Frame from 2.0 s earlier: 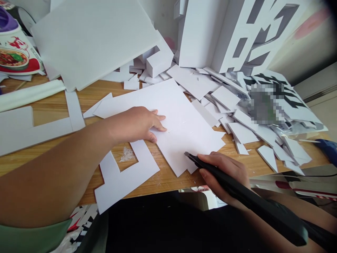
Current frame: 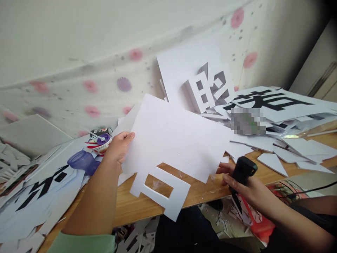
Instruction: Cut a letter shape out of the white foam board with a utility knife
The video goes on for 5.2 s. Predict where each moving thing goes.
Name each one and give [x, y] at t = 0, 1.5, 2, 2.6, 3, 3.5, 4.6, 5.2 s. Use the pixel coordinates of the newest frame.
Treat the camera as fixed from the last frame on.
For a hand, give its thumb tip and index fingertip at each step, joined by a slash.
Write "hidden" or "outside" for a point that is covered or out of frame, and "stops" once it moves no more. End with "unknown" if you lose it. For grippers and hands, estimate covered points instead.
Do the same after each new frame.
white foam board with cut-outs: hidden [186, 141] [183, 157] [182, 165] [177, 170] [174, 173] stops
black utility knife: [241, 180] [264, 115] [326, 108] [225, 152] [204, 147] [204, 154] [202, 157] [207, 159]
right hand: [223, 175]/[217, 168] [235, 123]/[238, 122] [289, 103]/[274, 112] [206, 155]/[210, 152] [188, 149]/[190, 148] [186, 157]/[186, 153] [185, 159]/[183, 157] [189, 161]/[188, 158]

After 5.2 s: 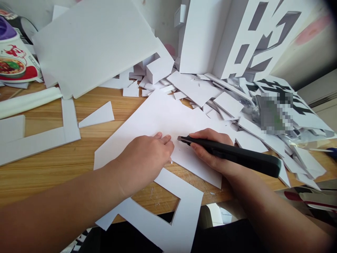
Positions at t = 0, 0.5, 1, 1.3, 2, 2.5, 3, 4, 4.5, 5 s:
black utility knife: [231, 153] [239, 157] [245, 155] [249, 136] [225, 129] [223, 131] [227, 125] [234, 136] [237, 143] [243, 145]
left hand: [166, 155]/[170, 147] [165, 154]/[168, 147] [165, 155]/[168, 148] [165, 156]/[166, 152] [158, 157]/[178, 154] [155, 156]/[177, 153] [149, 155]/[177, 152] [154, 157]/[177, 153] [149, 156]/[177, 153] [148, 156]/[177, 153]
right hand: [192, 145]/[189, 140] [199, 149]/[196, 145] [201, 150]/[199, 145] [220, 134]/[216, 123] [188, 133]/[196, 141] [187, 137]/[195, 142] [191, 133]/[199, 139] [194, 137]/[199, 136] [191, 141]/[191, 139] [194, 144]/[193, 142]

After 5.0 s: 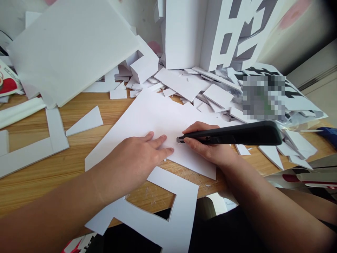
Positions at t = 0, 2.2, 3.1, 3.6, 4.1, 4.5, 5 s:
white foam board with cut-outs: [154, 151] hidden [171, 165] [169, 164] stops
black utility knife: [231, 135] outside [236, 138] [223, 145] [224, 148] [226, 153] [238, 163]
right hand: [185, 140]/[184, 137] outside/[317, 153] [189, 137]/[192, 133] [180, 142]/[183, 137] [177, 143]/[181, 137] [181, 146]/[183, 141] [185, 152]/[187, 146]

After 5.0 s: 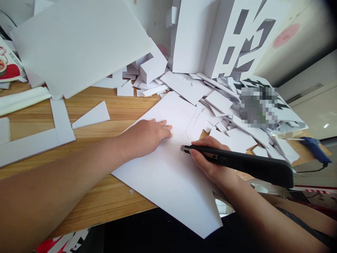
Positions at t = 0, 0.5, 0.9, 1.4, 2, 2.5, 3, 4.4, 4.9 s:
white foam board with cut-outs: [173, 160] [173, 158] [173, 156] [154, 178] [158, 158] [155, 161] [154, 166] hidden [154, 160]
black utility knife: [238, 162] [231, 154] [331, 216] [324, 209] [263, 111] [222, 143] [227, 150] [237, 190] [253, 209]
left hand: [157, 134]/[170, 139] [161, 136]/[170, 136] [152, 122]/[154, 113] [119, 132]/[119, 119] [103, 152]/[104, 136] [168, 138]/[175, 131] [170, 144]/[175, 133] unknown
right hand: [189, 151]/[191, 146] [194, 148]/[196, 145] [271, 182]/[267, 178] [275, 187]/[258, 181] [228, 111]/[227, 111] [184, 144]/[184, 138] [183, 148]/[182, 142] [187, 165]/[189, 164] [194, 176]/[195, 174]

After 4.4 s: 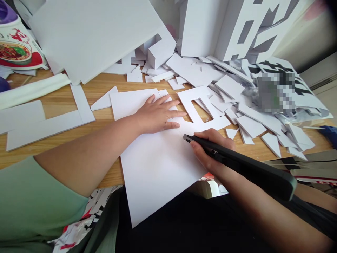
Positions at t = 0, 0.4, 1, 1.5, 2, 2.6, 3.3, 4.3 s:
white foam board with cut-outs: hidden [162, 141] [163, 142] [163, 141] [162, 144] stops
black utility knife: [240, 163] [252, 178] [271, 212] [283, 233] [304, 234] [255, 143] [248, 144] [261, 176]
right hand: [193, 143]/[195, 142] [199, 153]/[200, 151] [209, 172]/[209, 167] [217, 185]/[213, 176] [234, 192]/[230, 185] [207, 133]/[207, 127] [201, 134]/[201, 129] [209, 150]/[209, 147]

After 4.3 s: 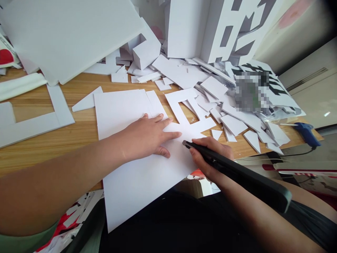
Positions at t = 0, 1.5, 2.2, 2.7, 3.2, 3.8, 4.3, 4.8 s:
white foam board with cut-outs: [148, 148] [149, 147] [149, 145] [158, 142] [165, 138] [158, 137] [152, 139] [152, 138]
black utility knife: [237, 172] [257, 217] [295, 235] [263, 144] [251, 146] [236, 148] [223, 154] [220, 156]
left hand: [171, 155]/[180, 134] [170, 157]/[175, 131] [168, 161]/[173, 131] [173, 190]/[187, 176] [145, 191]/[169, 188] [167, 162]/[175, 119] [169, 161]/[176, 125] unknown
right hand: [192, 149]/[192, 146] [210, 180]/[207, 171] [232, 192]/[227, 185] [227, 139]/[221, 138] unknown

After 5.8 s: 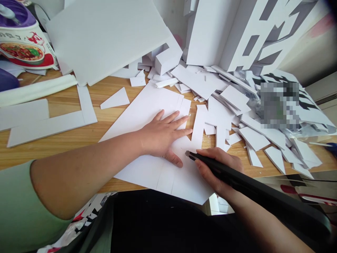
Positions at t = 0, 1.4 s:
black utility knife: [257, 191] [271, 222]
right hand: [198, 161]/[197, 156] [207, 179]/[207, 173]

